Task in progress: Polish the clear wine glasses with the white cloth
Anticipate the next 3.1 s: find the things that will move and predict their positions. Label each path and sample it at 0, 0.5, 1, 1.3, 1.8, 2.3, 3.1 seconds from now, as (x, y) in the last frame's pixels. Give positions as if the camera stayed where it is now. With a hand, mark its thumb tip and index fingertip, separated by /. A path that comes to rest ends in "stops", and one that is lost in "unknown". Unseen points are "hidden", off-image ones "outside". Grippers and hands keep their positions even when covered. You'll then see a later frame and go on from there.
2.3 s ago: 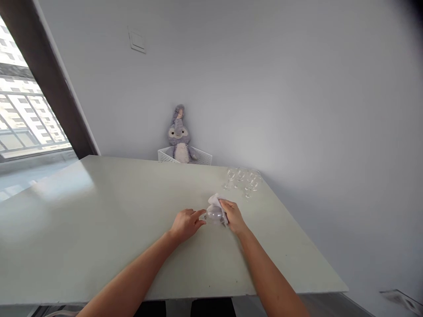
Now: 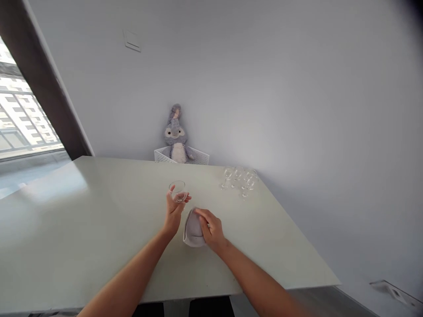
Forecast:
white cloth: (193, 230) (218, 220) (218, 220) (205, 229) (208, 233) (208, 232) (214, 226)
clear wine glass: (178, 193) (207, 210) (218, 206) (225, 203) (234, 187) stops
left hand: (185, 201)/(176, 187) (202, 218)/(201, 201) unknown
right hand: (201, 221)/(195, 211) (197, 220)/(193, 215) (208, 206)/(206, 205) (213, 202)/(212, 200) (232, 194)/(231, 193) (231, 193)/(231, 192) (230, 228)/(228, 217)

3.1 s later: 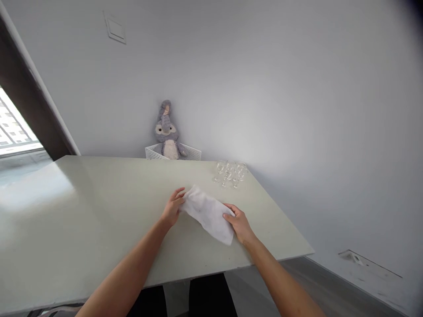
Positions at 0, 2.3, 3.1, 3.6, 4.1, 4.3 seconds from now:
white cloth: (208, 214) (116, 214) (243, 208) (234, 220) (215, 240) (215, 240)
right hand: (223, 214)/(221, 206) (116, 236)/(112, 224) (241, 220)/(240, 210) (223, 233)/(225, 219) (236, 194)/(234, 193) (245, 188)/(245, 187)

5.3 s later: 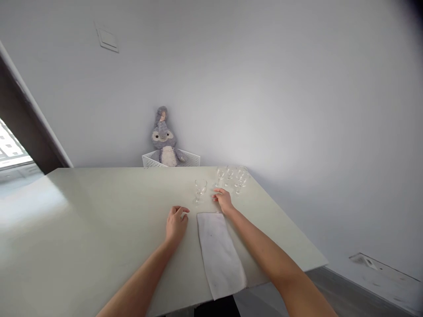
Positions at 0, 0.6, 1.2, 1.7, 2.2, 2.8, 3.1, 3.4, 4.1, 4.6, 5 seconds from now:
clear wine glass: (200, 191) (200, 191) (200, 191) (184, 193) (115, 206) stops
clear wine glass: (219, 178) (201, 180) (175, 185) (175, 185) (175, 185) (158, 186) (145, 189) (129, 190) (125, 190) stops
clear wine glass: (239, 185) (239, 185) (239, 185) (239, 185) (239, 185) (239, 185) (239, 185) (239, 185) (239, 185) (222, 186) (161, 192)
left hand: (184, 216)/(189, 212) (184, 216)/(189, 208) (186, 216)/(191, 209) (199, 201)/(191, 191) (192, 197)/(188, 188) (171, 191)/(165, 183) (160, 192)/(155, 184) (145, 194)/(139, 185) (190, 208)/(193, 204) (204, 226)/(209, 222) (206, 232)/(211, 228)
right hand: (215, 196)/(213, 189) (198, 192)/(196, 185) (200, 195)/(198, 195) (211, 197)/(209, 197) (210, 196)/(206, 197) (206, 196)/(202, 198) (205, 196)/(202, 199) (205, 197)/(202, 199) (234, 190)/(238, 189) (220, 192)/(222, 188) (224, 188)/(231, 182)

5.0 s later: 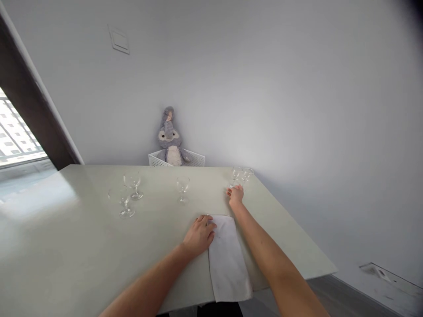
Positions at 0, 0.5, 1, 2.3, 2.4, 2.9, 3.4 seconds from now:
clear wine glass: (182, 189) (182, 189) (182, 189) hidden hidden (142, 197) (142, 197)
clear wine glass: (235, 179) (214, 181) (172, 180) (149, 185) stops
right hand: (230, 189)/(237, 183) (212, 185)/(214, 180) (174, 184)/(173, 183) unknown

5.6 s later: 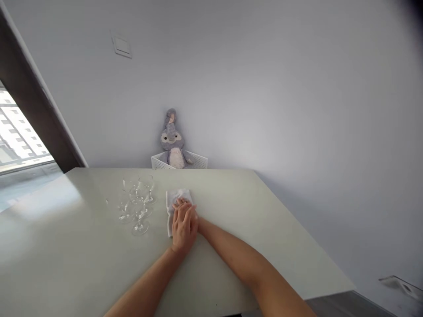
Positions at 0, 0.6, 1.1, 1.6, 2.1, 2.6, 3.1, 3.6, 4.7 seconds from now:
white cloth: hidden (217, 181) (254, 190) (193, 222) (239, 222) (289, 245) (230, 274) (195, 253) (190, 238)
clear wine glass: (138, 219) (138, 219) (138, 219) (138, 219) (138, 219) (138, 219) (138, 219) (138, 219) (127, 214)
left hand: (194, 218)/(197, 207) (190, 216)/(191, 203) (191, 215)/(190, 202) (182, 210)/(176, 200) (182, 212)/(175, 200) (185, 213)/(180, 200) (192, 216)/(189, 205) (154, 233)/(153, 232) (117, 218)/(122, 215)

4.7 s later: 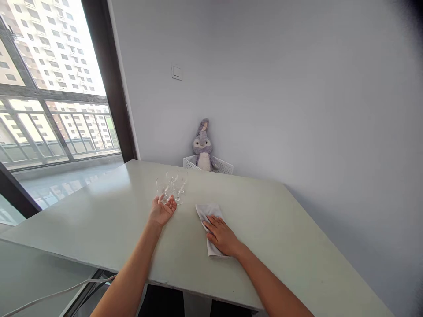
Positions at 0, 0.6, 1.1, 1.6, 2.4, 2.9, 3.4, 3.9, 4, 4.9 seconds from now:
white cloth: (213, 228) (213, 229) (225, 227) (230, 208) (224, 225) (220, 223) (221, 225) (222, 225) (225, 224) (217, 227)
clear wine glass: (167, 195) (174, 195) (210, 195) (213, 200) (222, 208) (219, 211) (219, 209) (220, 209) (222, 207) (219, 212)
left hand: (161, 197)/(164, 196) (172, 197)/(178, 196) (206, 194)/(209, 192) (212, 200)/(212, 194) (224, 215)/(225, 201) (219, 207)/(223, 205) (218, 206)/(222, 205) (221, 208)/(224, 204) (223, 211)/(224, 201) (220, 206)/(223, 211)
right hand: (208, 234)/(203, 222) (206, 237)/(204, 222) (226, 212)/(225, 218) (235, 208)/(228, 200) (230, 211)/(224, 211) (220, 219)/(218, 217) (224, 217)/(220, 215) (224, 215)/(220, 214) (231, 211)/(225, 211) (221, 219)/(217, 222)

